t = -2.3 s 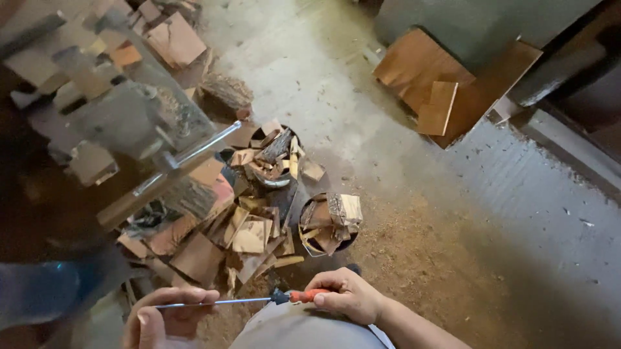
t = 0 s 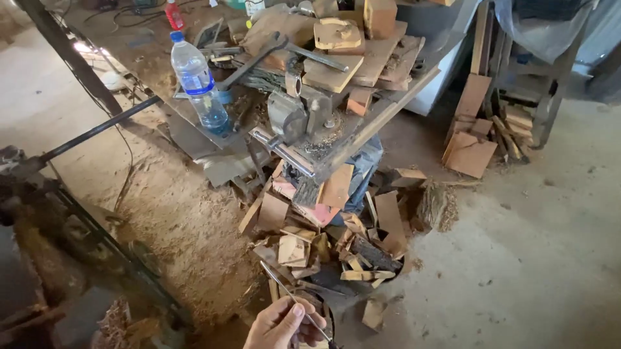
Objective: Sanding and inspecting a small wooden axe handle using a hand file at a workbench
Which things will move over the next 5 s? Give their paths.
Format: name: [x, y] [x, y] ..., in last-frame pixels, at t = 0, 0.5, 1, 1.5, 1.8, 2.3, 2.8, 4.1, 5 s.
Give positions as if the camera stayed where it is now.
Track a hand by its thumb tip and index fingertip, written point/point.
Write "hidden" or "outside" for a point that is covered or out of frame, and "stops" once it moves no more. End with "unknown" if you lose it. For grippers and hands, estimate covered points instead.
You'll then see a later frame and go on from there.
round hand file with red handle: [315, 325] [375, 283] [409, 238] [393, 170] [368, 138] [347, 121] [340, 119] [346, 112] [342, 114]
left hand: [300, 301]/[315, 308] [356, 259]/[372, 270] [442, 219]/[443, 217] [402, 166]/[369, 152] [371, 138]/[347, 122] [351, 120]/[330, 107] [343, 117]/[326, 109] [349, 111]/[328, 99] [341, 108]/[327, 106]

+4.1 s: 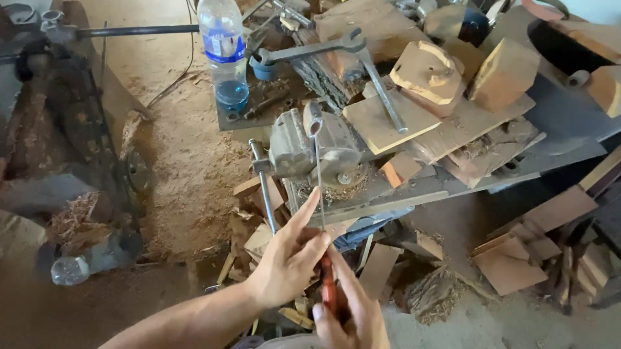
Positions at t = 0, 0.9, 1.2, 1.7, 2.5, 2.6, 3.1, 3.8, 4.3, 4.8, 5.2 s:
round hand file with red handle: [323, 225] [315, 224] [341, 224] [366, 227] [360, 230] [361, 225] [374, 212] [374, 220] [368, 218] [369, 222] [364, 221]
left hand: [322, 231]/[316, 185] [318, 218]/[311, 193] [341, 224]/[326, 178] [375, 233]/[382, 226] [391, 244]/[365, 230] [391, 237]/[364, 229] [379, 223]/[377, 216] [372, 227]/[373, 227] [381, 225]/[368, 231] [368, 238]/[359, 238] [372, 233]/[364, 235]
right hand: [318, 301]/[324, 242] [312, 275]/[318, 220] [342, 285]/[345, 231] [380, 275]/[387, 258] [367, 271]/[369, 253] [376, 269]/[377, 253] [401, 259]/[395, 230] [404, 266]/[399, 236] [392, 268]/[391, 237] [395, 272]/[389, 243] [383, 276]/[381, 246]

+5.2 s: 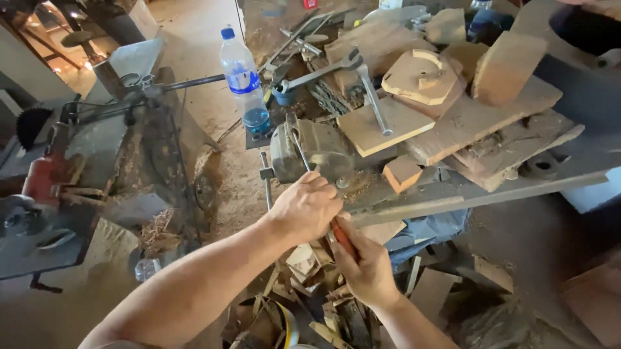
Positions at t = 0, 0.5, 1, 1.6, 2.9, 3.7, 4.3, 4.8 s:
round hand file with red handle: [324, 202] [322, 204] [318, 201] [310, 199] [293, 209] [290, 205] [277, 193] [273, 200]
left hand: [337, 215]/[329, 217] [338, 221]/[330, 217] [335, 223]/[331, 215] [293, 205]/[284, 160] [280, 195]/[296, 176] [280, 183]/[295, 165] [268, 172]/[283, 158] [267, 175]/[284, 163]
right hand: [336, 250]/[335, 222] [335, 247]/[334, 221] [331, 252]/[332, 223] [320, 254]/[324, 228] [294, 267]/[315, 236] [289, 258]/[310, 224] [269, 242]/[296, 213] [264, 246]/[288, 215]

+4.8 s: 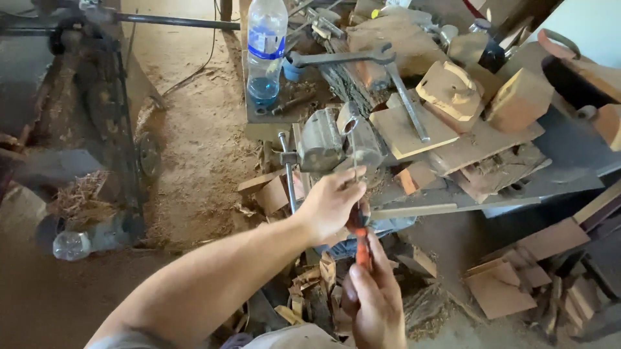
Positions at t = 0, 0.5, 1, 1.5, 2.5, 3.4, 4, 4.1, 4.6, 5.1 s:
round hand file with red handle: [359, 208] [360, 197] [379, 209] [392, 212] [390, 208] [390, 264] [412, 221] [412, 219] [402, 202] [390, 210]
left hand: [363, 181]/[364, 167] [363, 176]/[361, 161] [395, 208]/[407, 208] [410, 194]/[406, 200] [406, 197]/[403, 194] [414, 242]/[404, 252] [454, 233]/[443, 222] [452, 225]/[438, 216] [432, 198]/[420, 199] [432, 213]/[403, 219]
right hand: [360, 261]/[366, 225] [364, 245]/[362, 211] [389, 270]/[388, 233] [396, 258]/[391, 214] [398, 252]/[403, 230] [390, 317]/[390, 270] [426, 283]/[429, 256] [423, 276]/[427, 250] [414, 254]/[414, 224] [397, 264]/[394, 233]

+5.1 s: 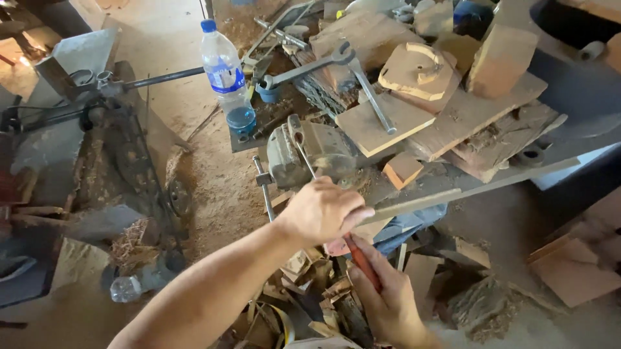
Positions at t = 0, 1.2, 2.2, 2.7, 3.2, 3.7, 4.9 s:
round hand file with red handle: [335, 213] [330, 220] [333, 227] [330, 218] [316, 214] [316, 218] [305, 217]
left hand: [372, 208]/[348, 220] [369, 211]/[346, 213] [372, 215]/[351, 222] [364, 208]/[346, 212] [342, 202]/[338, 211] [342, 205]/[334, 206] [330, 201]/[320, 208]
right hand: [352, 267]/[351, 235] [350, 272]/[344, 237] [355, 274]/[345, 246] [346, 268]/[341, 254] [337, 270]/[332, 238] [327, 275]/[328, 240] [319, 271]/[318, 238]

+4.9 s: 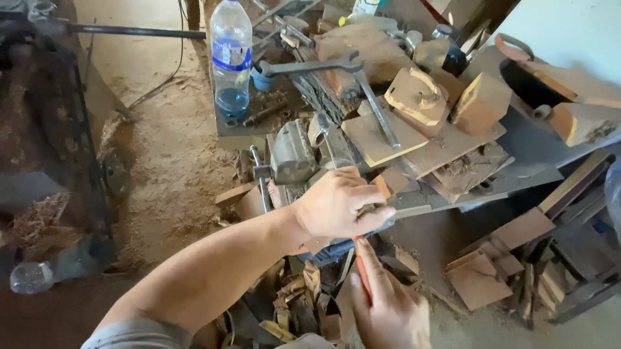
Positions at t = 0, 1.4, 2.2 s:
round hand file with red handle: [351, 217] [359, 215] [364, 226]
left hand: [390, 205]/[370, 210] [400, 212]/[379, 219] [397, 213]/[376, 223]
right hand: [356, 272]/[363, 239] [370, 279]/[373, 242] [367, 280]/[378, 247]

